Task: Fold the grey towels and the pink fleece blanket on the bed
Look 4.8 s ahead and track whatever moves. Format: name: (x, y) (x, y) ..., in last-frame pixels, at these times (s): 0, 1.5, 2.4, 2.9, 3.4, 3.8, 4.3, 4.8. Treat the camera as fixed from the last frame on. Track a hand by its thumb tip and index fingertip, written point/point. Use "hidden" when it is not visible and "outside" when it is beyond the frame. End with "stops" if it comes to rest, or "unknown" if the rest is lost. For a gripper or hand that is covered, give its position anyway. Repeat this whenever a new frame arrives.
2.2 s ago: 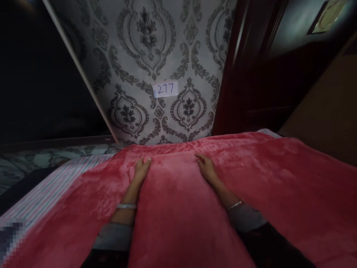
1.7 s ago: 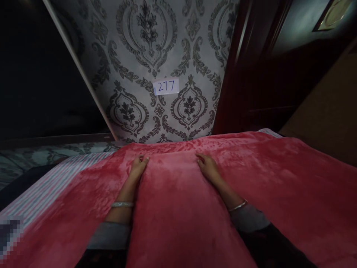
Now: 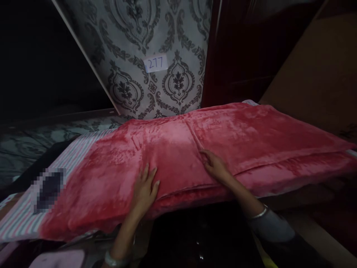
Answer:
left hand: (156, 180)/(156, 168) (165, 158)/(164, 147) (162, 152)/(162, 145) (163, 139)/(160, 133) (159, 137)/(156, 133) (155, 134)/(154, 129) (156, 134)/(154, 130) (163, 156)/(161, 146)
right hand: (204, 161)/(198, 151) (179, 158)/(179, 145) (174, 144)/(175, 136) (168, 134)/(170, 127) (176, 131)/(179, 126) (158, 133)/(155, 129) (183, 130)/(183, 125) (164, 152)/(161, 144)

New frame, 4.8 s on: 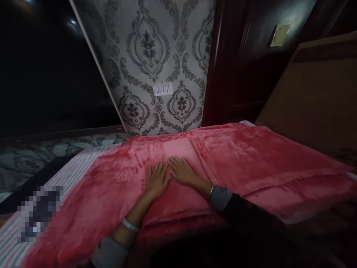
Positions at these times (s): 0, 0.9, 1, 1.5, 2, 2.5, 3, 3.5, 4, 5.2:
left hand: (168, 174)/(166, 164) (178, 199)/(175, 183) (179, 200)/(175, 183) (178, 198)/(175, 183) (173, 210)/(170, 192) (172, 210)/(172, 195) (161, 199)/(160, 185) (156, 166)/(156, 158) (159, 166)/(158, 159) (163, 168)/(163, 158)
right hand: (169, 170)/(167, 161) (181, 194)/(179, 179) (187, 193)/(187, 178) (214, 183)/(211, 171) (184, 207)/(180, 190) (179, 187)/(171, 175) (167, 182)/(164, 170) (162, 163)/(159, 156) (184, 155)/(185, 148) (161, 185)/(162, 169)

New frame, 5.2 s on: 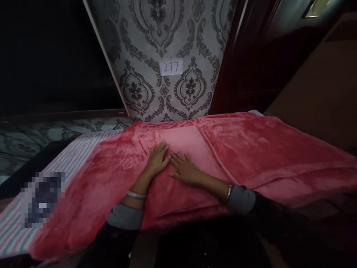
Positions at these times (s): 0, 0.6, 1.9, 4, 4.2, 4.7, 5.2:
pink fleece blanket: (223, 158) (223, 158) (224, 156) (195, 165) (192, 165) (187, 155) (191, 151)
left hand: (168, 155)/(168, 145) (170, 163)/(169, 151) (161, 182)/(152, 167) (119, 138)/(120, 130) (123, 144)/(121, 140) unknown
right hand: (168, 173)/(167, 157) (205, 173)/(203, 159) (187, 200)/(173, 177) (135, 219)/(129, 203) (131, 230)/(131, 206) (173, 194)/(170, 184) (316, 158)/(308, 149)

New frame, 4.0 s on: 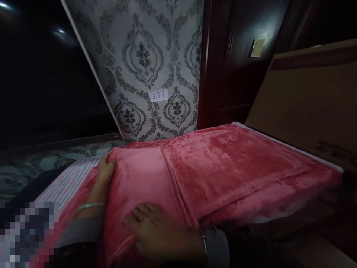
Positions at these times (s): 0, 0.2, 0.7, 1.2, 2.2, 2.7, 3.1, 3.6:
pink fleece blanket: (187, 179) (185, 179) (180, 171) (184, 166) (188, 165) (188, 165) (191, 164) (190, 161)
left hand: (115, 161)/(116, 154) (119, 167)/(117, 162) unknown
right hand: (130, 244)/(125, 226) (126, 258)/(126, 231) (168, 212)/(166, 202) (290, 160)/(284, 153) (295, 151)/(297, 154) (289, 158)/(291, 158) (296, 155)/(299, 158) (295, 160)/(296, 162)

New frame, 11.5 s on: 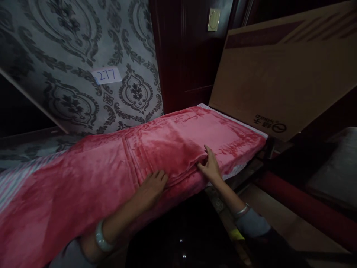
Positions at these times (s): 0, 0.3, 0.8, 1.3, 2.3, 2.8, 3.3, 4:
pink fleece blanket: (137, 165) (136, 165) (137, 169) (141, 172) stops
left hand: (160, 186)/(168, 181) (154, 189)/(165, 184) (159, 177)/(161, 178) unknown
right hand: (198, 162)/(203, 146) (205, 160)/(203, 148) (208, 163)/(204, 153) (207, 163)/(203, 153) (157, 188)/(150, 176) (163, 167)/(158, 156) (166, 141)/(163, 133) (165, 133)/(165, 129)

